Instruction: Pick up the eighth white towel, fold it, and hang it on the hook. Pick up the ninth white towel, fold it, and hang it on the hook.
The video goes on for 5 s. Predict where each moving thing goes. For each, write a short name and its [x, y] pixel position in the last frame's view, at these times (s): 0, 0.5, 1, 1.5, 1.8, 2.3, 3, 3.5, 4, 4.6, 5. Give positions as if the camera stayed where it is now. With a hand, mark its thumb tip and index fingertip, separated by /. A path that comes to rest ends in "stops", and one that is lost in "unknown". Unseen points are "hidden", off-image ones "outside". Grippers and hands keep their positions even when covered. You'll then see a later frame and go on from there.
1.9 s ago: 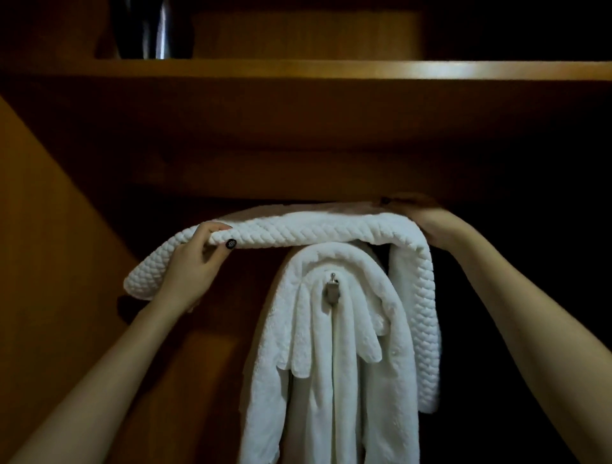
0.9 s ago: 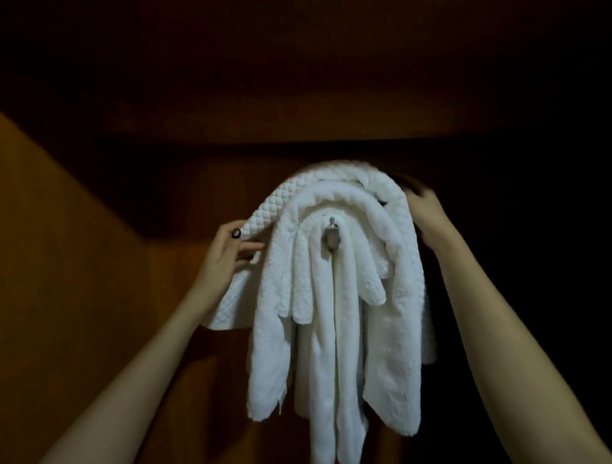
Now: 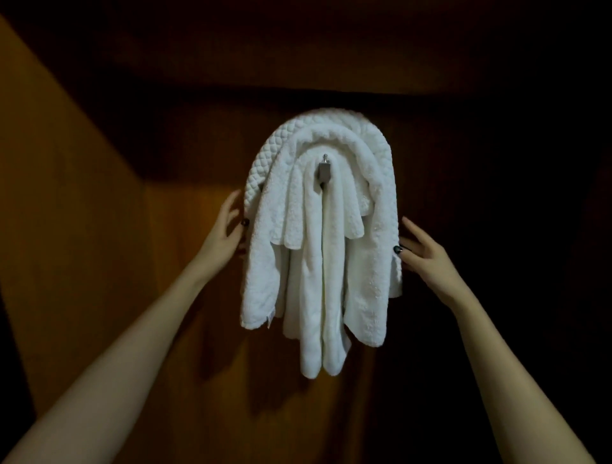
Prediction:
white waffle-textured towel: [325, 117] [337, 117] [373, 130] [428, 418] stops
left hand: [248, 218]/[244, 191] [236, 228]/[245, 218] [246, 237]/[276, 241] outside/[238, 406] outside unknown
right hand: [395, 249]/[403, 217] [406, 243]/[398, 235] [415, 248]/[395, 248] outside/[326, 417] outside unknown

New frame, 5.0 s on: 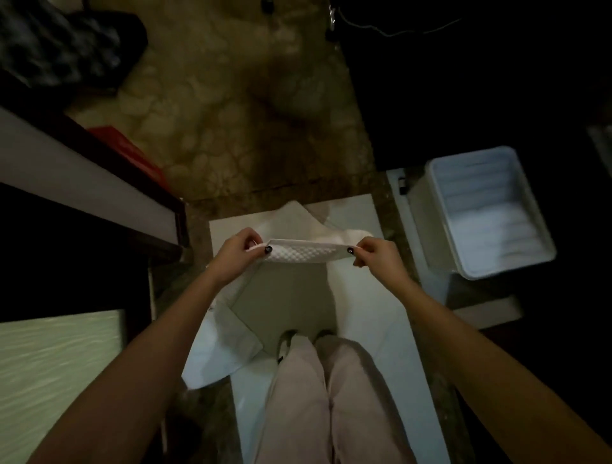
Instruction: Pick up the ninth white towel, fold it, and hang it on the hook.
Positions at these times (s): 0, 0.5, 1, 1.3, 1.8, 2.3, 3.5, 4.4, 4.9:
white textured towel with embossed logo: [296, 251] [371, 438] hidden hidden hidden hidden hidden hidden hidden
left hand: [269, 248]/[262, 248] [317, 330]/[303, 352] outside unknown
right hand: [350, 249]/[352, 255] [501, 425]/[503, 435] unknown

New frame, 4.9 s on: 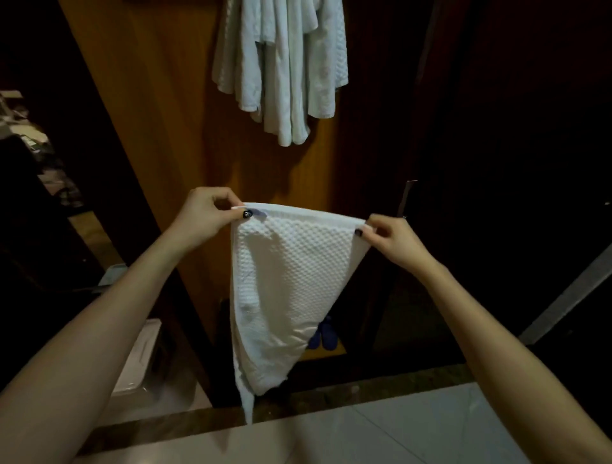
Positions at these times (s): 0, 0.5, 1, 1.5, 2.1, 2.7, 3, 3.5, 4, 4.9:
white textured towel with embossed logo: [282, 292] [307, 315] [289, 310] [276, 296] [260, 299] [265, 252] [305, 241] [316, 219] [297, 217] [303, 245]
left hand: [249, 212]/[244, 211] [244, 225]/[245, 225] [288, 214]/[288, 213] [272, 181]/[274, 179] [244, 195]/[232, 165] [218, 123]/[239, 103] [266, 121]/[264, 91] [301, 42]/[314, 28] [274, 48]/[254, 24] [288, 162]/[280, 167]
right hand: [358, 229]/[371, 241] [350, 206]/[357, 212] [312, 235]/[307, 225] [275, 190]/[278, 187] [252, 176]/[264, 177] [280, 109]/[289, 92] [311, 60]/[330, 10] [338, 117]/[334, 107] [322, 92]/[323, 52] [339, 109]/[339, 88]

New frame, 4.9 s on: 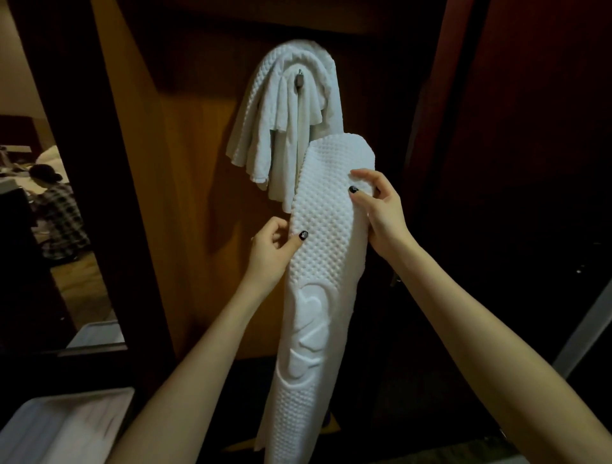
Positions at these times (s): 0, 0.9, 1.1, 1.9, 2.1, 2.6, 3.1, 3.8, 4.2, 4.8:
white textured towel with embossed logo: [316, 311] [321, 294] [325, 297] [333, 290] [331, 287] [331, 300] [326, 318] [331, 286] [341, 278] [323, 283]
left hand: [303, 233]/[296, 238] [292, 201]/[302, 203] [281, 237]/[307, 249] [305, 271]/[305, 261] [314, 272]/[308, 263] [321, 258]/[315, 250] [309, 255]/[304, 252] [313, 263]/[303, 257] [318, 268]/[314, 281] [307, 269]/[309, 262]
right hand: [348, 191]/[349, 176] [338, 207]/[340, 194] [336, 209]/[338, 200] [366, 207]/[366, 200] [363, 209]/[364, 203] [377, 246]/[363, 244] [350, 268]/[362, 236] [362, 233]/[365, 209] [371, 219]/[366, 212] [363, 214]/[364, 195]

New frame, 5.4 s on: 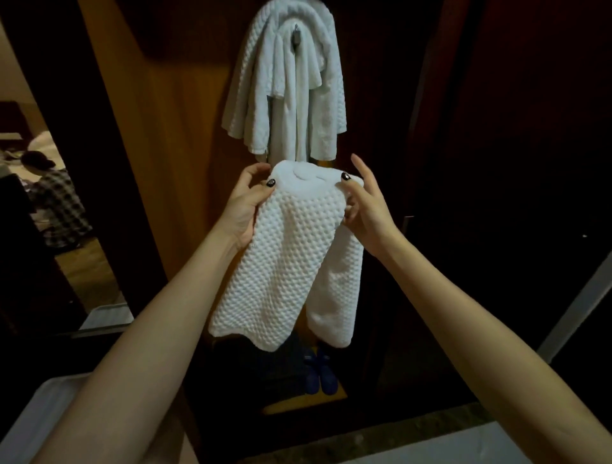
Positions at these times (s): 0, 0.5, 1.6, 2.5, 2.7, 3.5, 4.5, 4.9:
white textured towel with embossed logo: [298, 225] [292, 199] [297, 129] outside outside [296, 3] [291, 3] [296, 1]
left hand: [275, 188]/[270, 169] [282, 189]/[276, 167] [255, 149]/[264, 139] outside outside [272, 42]/[290, 11] [262, 38]/outside [240, 86]/[237, 63]
right hand: [338, 179]/[347, 158] [292, 185]/[305, 155] [340, 166]/[362, 144] outside outside [318, 33]/outside [322, 32]/[316, 7] [337, 83]/[338, 73]

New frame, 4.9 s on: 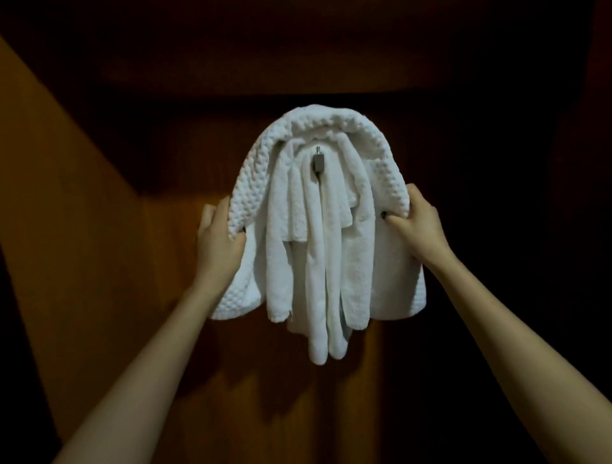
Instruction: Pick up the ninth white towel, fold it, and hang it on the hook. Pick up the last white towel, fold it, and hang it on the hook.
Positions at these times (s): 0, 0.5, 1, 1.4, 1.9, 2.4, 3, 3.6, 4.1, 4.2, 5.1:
left hand: [239, 228]/[237, 199] [264, 282]/[264, 270] [291, 289]/[286, 275] [302, 383]/[279, 340] outside unknown
right hand: [386, 213]/[387, 199] [392, 264]/[386, 254] [362, 312]/[364, 269] [365, 382]/[382, 323] outside unknown

